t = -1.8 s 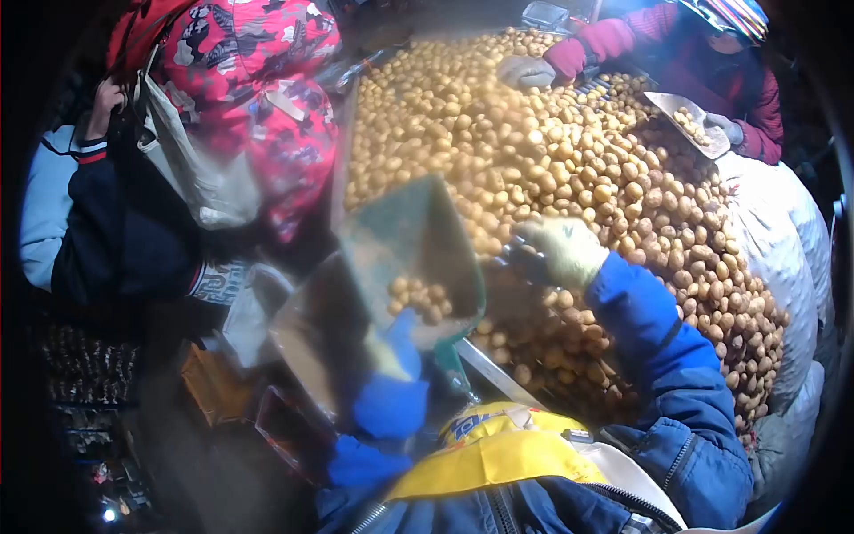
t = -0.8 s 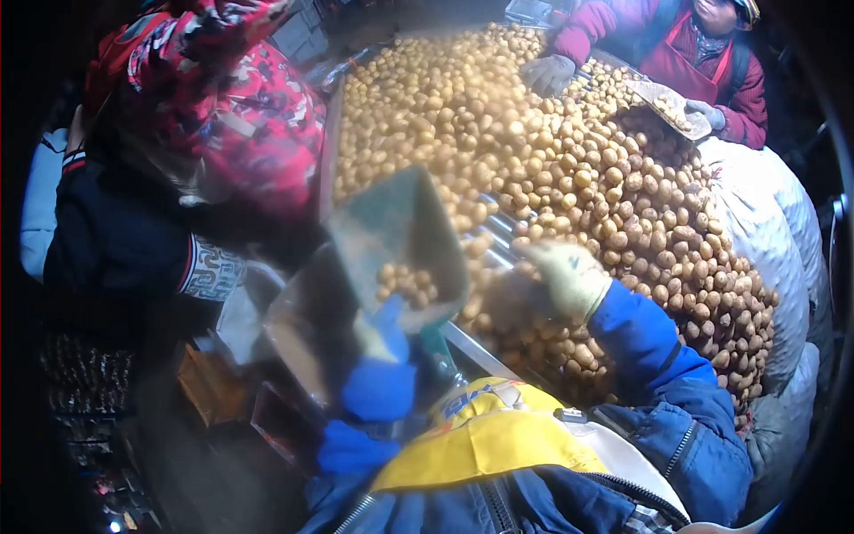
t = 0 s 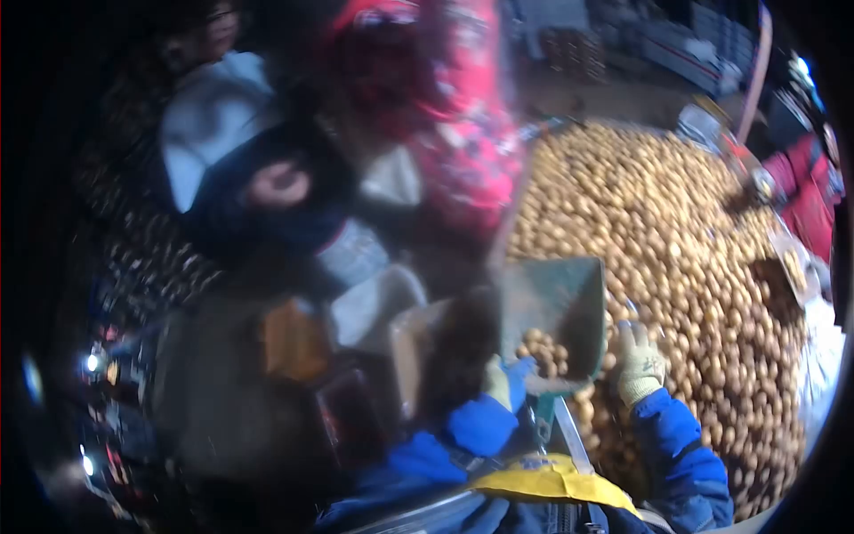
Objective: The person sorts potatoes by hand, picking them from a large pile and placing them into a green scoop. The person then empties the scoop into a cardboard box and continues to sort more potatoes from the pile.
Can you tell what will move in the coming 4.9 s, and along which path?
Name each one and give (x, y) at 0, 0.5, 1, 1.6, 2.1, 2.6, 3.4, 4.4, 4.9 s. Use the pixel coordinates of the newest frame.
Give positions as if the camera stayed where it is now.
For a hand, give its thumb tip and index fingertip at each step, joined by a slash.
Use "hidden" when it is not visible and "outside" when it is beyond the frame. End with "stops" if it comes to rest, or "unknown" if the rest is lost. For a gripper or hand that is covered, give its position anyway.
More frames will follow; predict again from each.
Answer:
left hand: (525, 358)/(519, 357) (529, 355)/(519, 351) (530, 355)/(509, 351) (532, 357)/(502, 351) (530, 357)/(510, 355) (530, 357)/(511, 356) (528, 356)/(518, 351) (538, 360)/(537, 341) (540, 357)/(536, 339)
right hand: (614, 361)/(623, 319) (626, 323)/(642, 290) (614, 449)/(628, 409) (618, 377)/(605, 348) (609, 288)/(608, 271) (648, 346)/(660, 325) (624, 397)/(625, 370) (652, 424)/(678, 400) (595, 399)/(621, 363)

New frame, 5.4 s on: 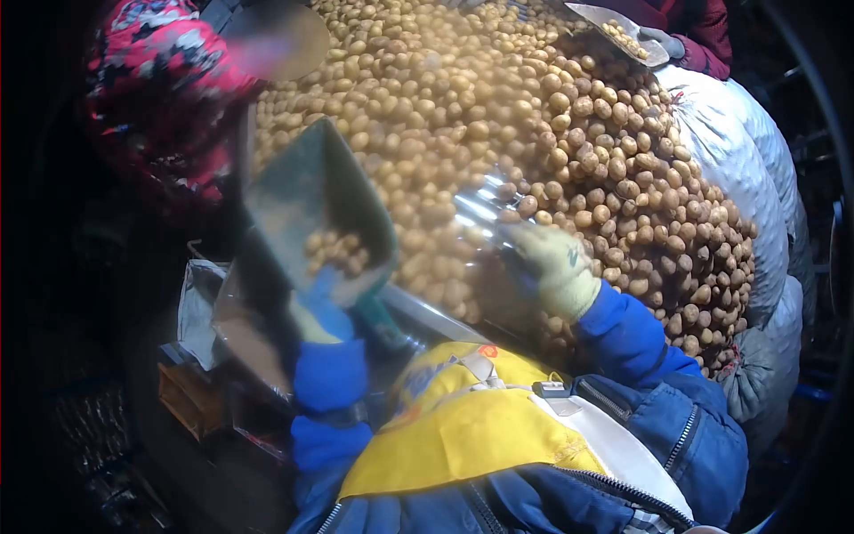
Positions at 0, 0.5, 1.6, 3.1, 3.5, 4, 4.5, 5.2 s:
right hand: (518, 261)/(506, 235) (467, 220)/(480, 185) (525, 270)/(508, 245) (527, 219)/(524, 209) (556, 208)/(555, 201) (509, 204)/(506, 196) (495, 192)/(480, 164) (493, 185)/(484, 173)

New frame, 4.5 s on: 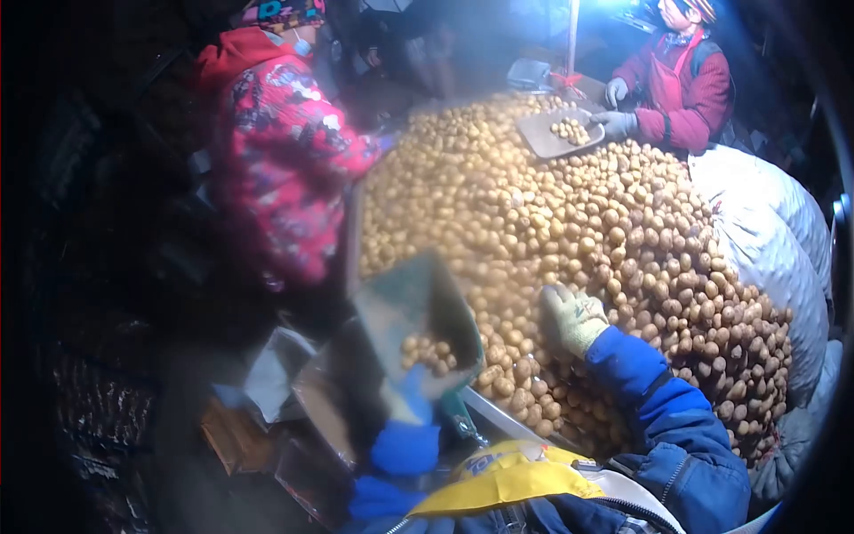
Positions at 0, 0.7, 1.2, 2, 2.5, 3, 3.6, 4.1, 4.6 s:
green plastic scoop: hidden hidden hidden (419, 324) (419, 323) (424, 327) (446, 328) stops
right hand: (561, 317)/(551, 293) (560, 311)/(554, 300) (561, 310)/(557, 296) (569, 313)/(569, 311) (576, 317)/(577, 315) (565, 306)/(563, 298) (553, 307)/(532, 290) (522, 311)/(500, 287) (551, 318)/(554, 296)

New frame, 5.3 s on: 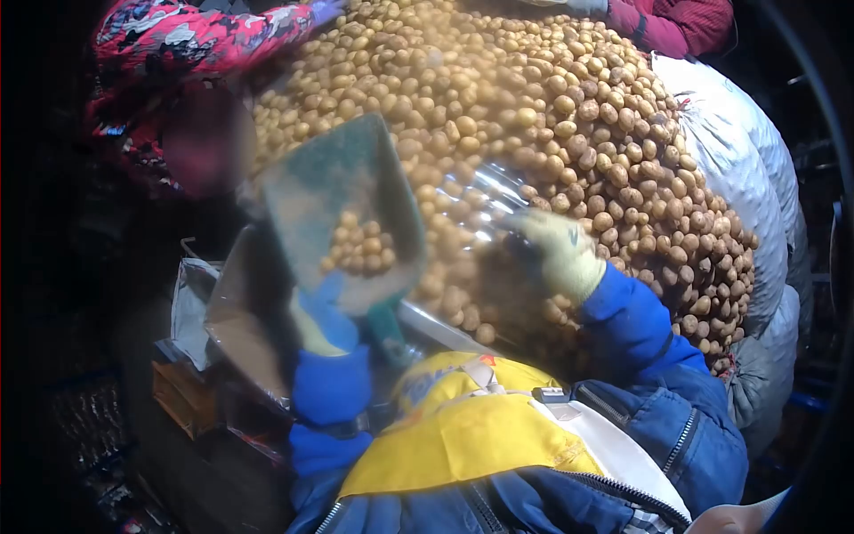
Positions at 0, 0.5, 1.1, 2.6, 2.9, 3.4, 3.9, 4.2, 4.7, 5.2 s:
left hand: (306, 272)/(328, 260) (316, 273)/(326, 260) (328, 272)/(326, 259) (335, 275)/(333, 265) stops
right hand: (516, 254)/(503, 231) (493, 211)/(492, 195) (469, 202)/(461, 172) (489, 182)/(487, 166) (524, 233)/(516, 217) (454, 179)/(442, 147) (487, 306)/(460, 265) (527, 224)/(512, 201) (514, 205)/(509, 199) (495, 196)/(501, 192)

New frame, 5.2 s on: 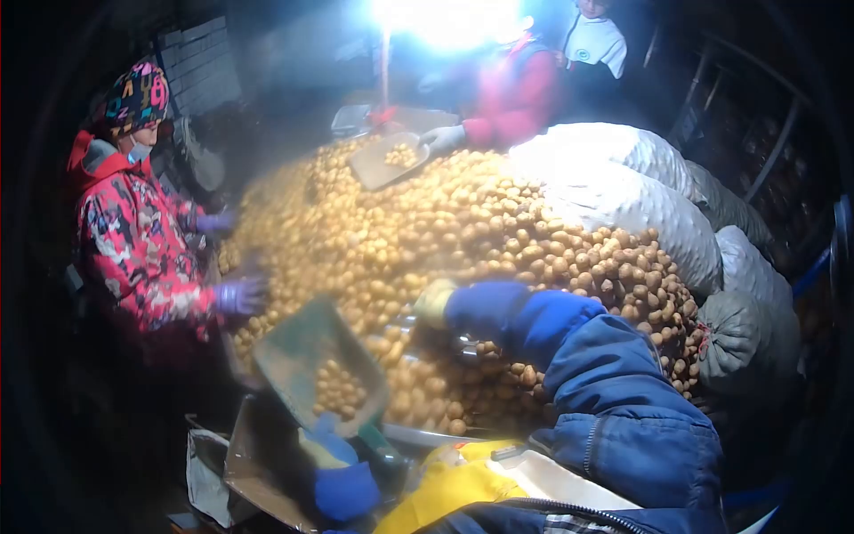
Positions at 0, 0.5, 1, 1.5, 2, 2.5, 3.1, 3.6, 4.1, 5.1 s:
left hand: (327, 414)/(309, 401) (326, 414)/(309, 400) (325, 416)/(310, 402) (329, 413)/(313, 396) (322, 415)/(313, 405) (325, 415)/(314, 404) (326, 413)/(315, 406) (327, 416)/(313, 405) (326, 414)/(317, 406) (310, 418)/(313, 404)
right hand: (424, 328)/(430, 323) (446, 324)/(444, 324) (441, 322)/(434, 318) (421, 315)/(423, 311) (446, 312)/(442, 310) (430, 340)/(434, 334) (441, 339)/(438, 336) (421, 328)/(434, 330) (380, 331)/(376, 315) (382, 337)/(384, 295)

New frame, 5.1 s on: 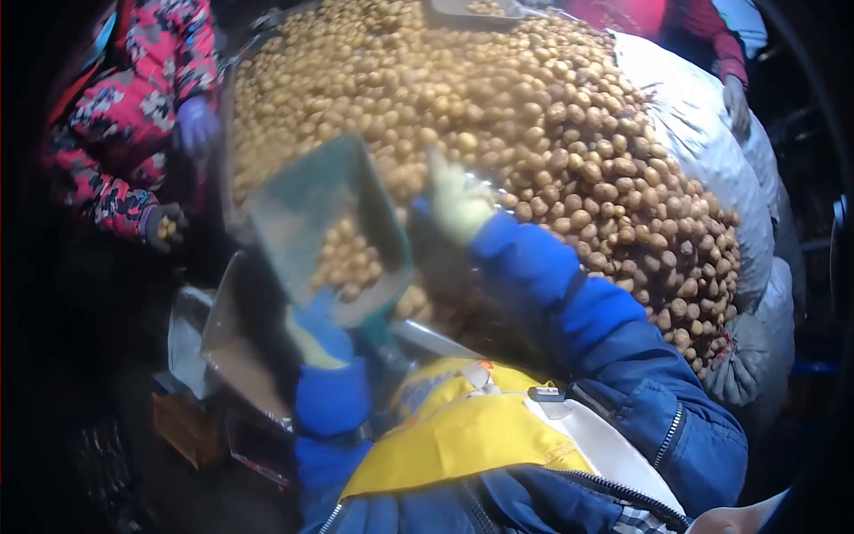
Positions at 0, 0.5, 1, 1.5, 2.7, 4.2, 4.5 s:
green plastic scoop: (332, 231) (317, 230) (318, 228) (324, 228) (320, 203) stops
left hand: (304, 292)/(312, 272) (314, 283)/(319, 271) (319, 286)/(320, 267) (317, 278)/(318, 263) (315, 257)/(317, 240) (313, 261)/(310, 246) (313, 261)/(315, 248)
right hand: (418, 204)/(435, 152) (434, 297)/(415, 258) (368, 215)/(346, 180) (340, 120)/(327, 101) (428, 271)/(419, 220) (491, 288)/(493, 239) (501, 259)/(529, 215)

